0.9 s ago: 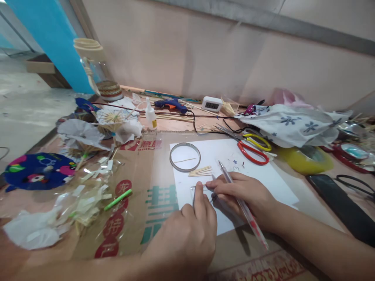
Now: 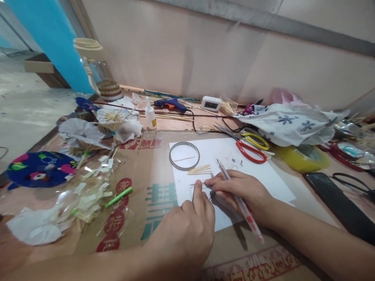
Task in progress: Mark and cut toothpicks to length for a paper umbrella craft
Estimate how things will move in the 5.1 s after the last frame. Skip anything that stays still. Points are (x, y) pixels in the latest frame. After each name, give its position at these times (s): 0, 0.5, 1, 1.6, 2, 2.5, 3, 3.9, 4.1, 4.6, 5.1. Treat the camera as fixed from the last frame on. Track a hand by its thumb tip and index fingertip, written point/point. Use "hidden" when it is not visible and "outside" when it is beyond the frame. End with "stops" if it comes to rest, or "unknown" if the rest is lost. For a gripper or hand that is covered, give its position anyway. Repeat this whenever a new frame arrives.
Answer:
clear pen with red ink: (240, 201) (254, 200) (251, 198) (248, 198) (248, 198) (247, 196) (247, 202) (282, 182) (234, 172) (179, 158) (199, 152)
clear plastic set square: (199, 192) (201, 191) (202, 190) (202, 191) (202, 190) (201, 190) (203, 190) (211, 189) (208, 190) hidden hidden
metal ring: (184, 155) (184, 155) (184, 155) (184, 155) (184, 155) (184, 155) (184, 155) (184, 155) (184, 155) (181, 155) (188, 165)
left hand: (200, 216)/(203, 195) (196, 217)/(204, 195) (198, 215)/(203, 195) (197, 213)/(204, 193) (197, 215)/(204, 193) (194, 218)/(204, 194) (193, 215)/(200, 195) (193, 211)/(200, 195) (194, 209)/(200, 194) (196, 210)/(201, 194) (197, 210)/(201, 194)
right hand: (219, 194)/(209, 192) (223, 187)/(218, 176) (216, 188)/(218, 192) (214, 188)/(215, 192) (214, 188)/(216, 192) (214, 188)/(216, 192) (217, 182)/(207, 177) (252, 170)/(232, 166) (218, 166)/(208, 167) (190, 157)/(187, 160) (204, 160)/(198, 154)

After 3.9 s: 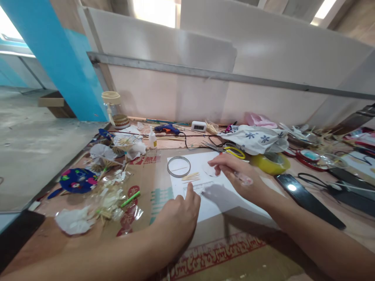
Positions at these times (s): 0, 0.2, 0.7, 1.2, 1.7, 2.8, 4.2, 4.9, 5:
clear pen with red ink: (236, 173) (214, 174) (176, 169) (190, 162) (193, 164) (190, 154) (218, 185) (215, 191) (215, 192)
clear plastic set square: (199, 188) (197, 189) hidden hidden hidden hidden (193, 190) stops
metal ring: (179, 166) (179, 166) (178, 166) (183, 172) (178, 177) (176, 166) stops
wooden toothpick: (180, 168) (180, 168) hidden hidden hidden hidden hidden (191, 185) (191, 185)
left hand: (188, 208)/(193, 197) (189, 207)/(194, 196) (190, 207)/(194, 196) (191, 207)/(194, 196) (191, 207)/(194, 198) (190, 207)/(194, 196) (191, 214)/(196, 198) stops
right hand: (219, 168)/(208, 167) (203, 170)/(196, 172) (184, 168)/(182, 170) (194, 168)/(190, 165) (190, 169)/(186, 167) (189, 160)/(190, 160) (203, 180)/(195, 176) (202, 190)/(195, 186) (203, 189)/(195, 186)

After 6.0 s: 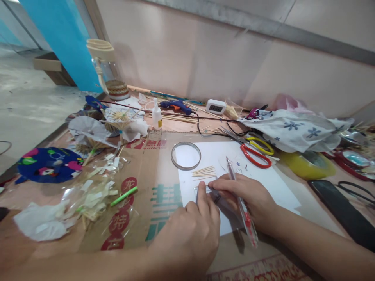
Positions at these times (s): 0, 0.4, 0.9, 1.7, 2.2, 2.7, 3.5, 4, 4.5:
clear pen with red ink: (241, 202) (242, 202) (266, 202) (254, 202) (252, 201) (251, 195) (218, 216) stops
clear tea bottle with strap: (109, 74) (109, 74) (109, 74) (109, 74) (109, 74) (109, 74) hidden hidden (115, 36)
left hand: (208, 220)/(208, 197) (207, 217)/(208, 196) (202, 217)/(208, 196) (201, 217)/(207, 195) (200, 219)/(208, 195) (188, 207)/(200, 196) unknown
right hand: (222, 193)/(212, 189) (223, 195)/(213, 189) (224, 188)/(224, 188) (217, 189)/(219, 192) (216, 190)/(220, 193) (216, 186)/(215, 184) (242, 217)/(228, 206) (255, 221)/(237, 210) unknown

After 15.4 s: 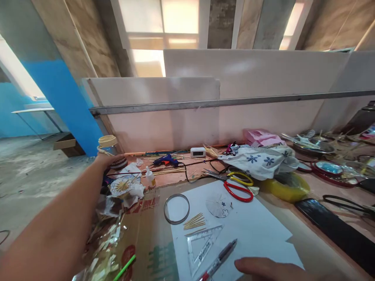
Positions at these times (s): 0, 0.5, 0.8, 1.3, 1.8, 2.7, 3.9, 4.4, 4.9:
clear pen with red ink: (219, 261) (219, 261) (219, 261) outside outside outside outside outside hidden
clear plastic set square: (201, 245) (201, 245) (201, 245) (210, 249) (230, 234) (259, 212) hidden hidden hidden
red-handled scissors: (229, 186) (229, 186) (229, 186) (229, 186) (229, 186) (230, 184) (249, 264) (251, 264) (256, 258)
wooden toothpick: hidden hidden hidden hidden hidden (198, 228) (194, 231) (205, 249) hidden

